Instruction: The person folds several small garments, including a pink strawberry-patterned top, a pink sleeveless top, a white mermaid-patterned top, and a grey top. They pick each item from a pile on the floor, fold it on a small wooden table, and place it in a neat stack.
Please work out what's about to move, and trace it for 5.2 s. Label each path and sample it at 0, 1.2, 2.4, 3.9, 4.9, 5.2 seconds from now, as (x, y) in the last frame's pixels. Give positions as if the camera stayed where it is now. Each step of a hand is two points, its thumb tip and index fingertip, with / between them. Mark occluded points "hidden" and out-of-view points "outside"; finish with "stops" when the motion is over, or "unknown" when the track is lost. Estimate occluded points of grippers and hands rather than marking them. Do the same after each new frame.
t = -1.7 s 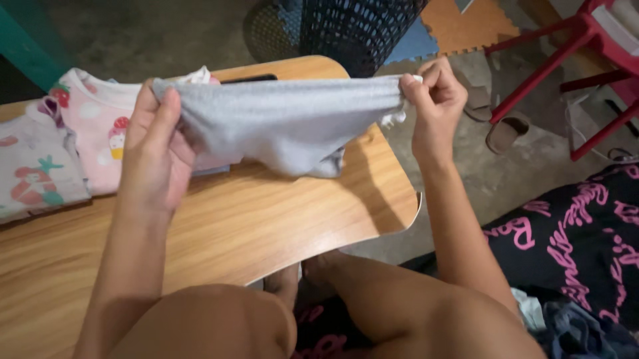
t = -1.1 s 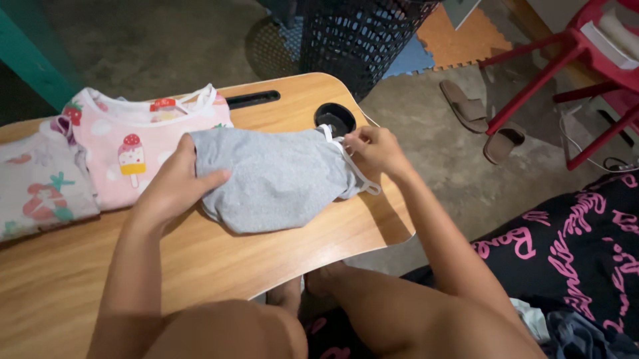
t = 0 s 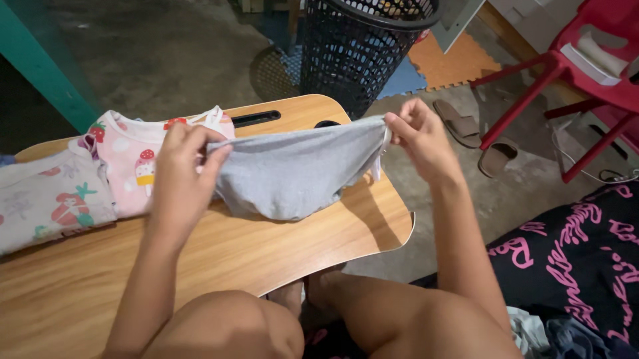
grey top with white straps: (295, 172) (308, 162) (313, 191) (315, 184) (322, 185) (315, 172)
left hand: (229, 148)/(220, 141) (222, 53)/(217, 54) (274, 227)/(274, 225) (252, 135)/(248, 127) (297, 250)/(292, 244) (284, 207)/(267, 198)
right hand: (389, 118)/(393, 116) (380, 59)/(381, 61) (377, 191)/(376, 191) (350, 104)/(349, 83) (404, 218)/(395, 211) (381, 168)/(382, 172)

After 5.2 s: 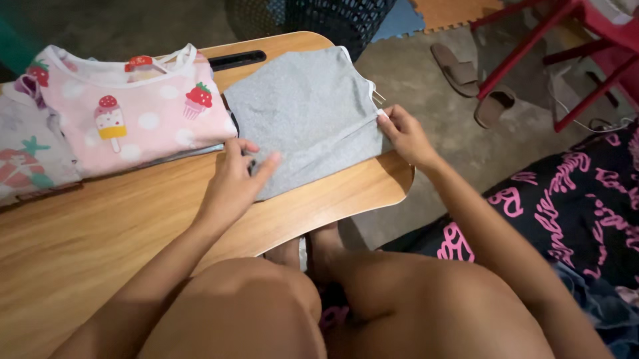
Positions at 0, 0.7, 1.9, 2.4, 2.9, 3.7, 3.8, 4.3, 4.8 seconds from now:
grey top with white straps: (305, 120) (300, 117) (307, 149) (313, 145) (314, 146) (307, 137) (307, 137) (310, 144) (312, 149)
left hand: (270, 160)/(250, 149) (287, 186)/(284, 147) (252, 134)/(241, 113) (254, 142)/(239, 108) (254, 145)/(251, 142) (231, 72)/(238, 54) (222, 68)/(230, 55) (239, 85)/(233, 72) (240, 131)/(247, 126)
right hand: (378, 117)/(378, 122) (331, 151)/(326, 121) (271, 110)/(258, 101) (258, 117)/(269, 115) (275, 104)/(276, 105) (280, 131)/(274, 116) (282, 129)/(276, 117) (342, 78)/(336, 67) (371, 111)/(367, 100)

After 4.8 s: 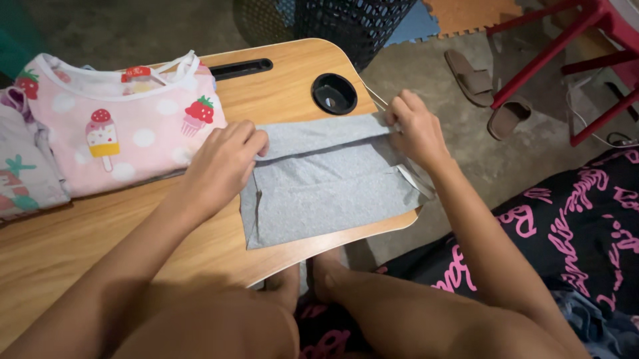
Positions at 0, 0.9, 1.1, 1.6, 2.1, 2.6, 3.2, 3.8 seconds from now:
left hand: (252, 155)/(259, 151) (279, 182)/(267, 169) (271, 172)/(264, 154) (270, 185)/(273, 172) (310, 205)/(297, 155) (305, 212)/(288, 159) (304, 214)/(285, 161) (304, 217)/(288, 166)
right hand: (393, 132)/(390, 122) (399, 160)/(409, 146) (387, 144)/(401, 135) (404, 150)/(412, 154) (393, 115)/(400, 117) (370, 119)/(385, 121) (391, 105)/(397, 129) (413, 118)/(422, 117)

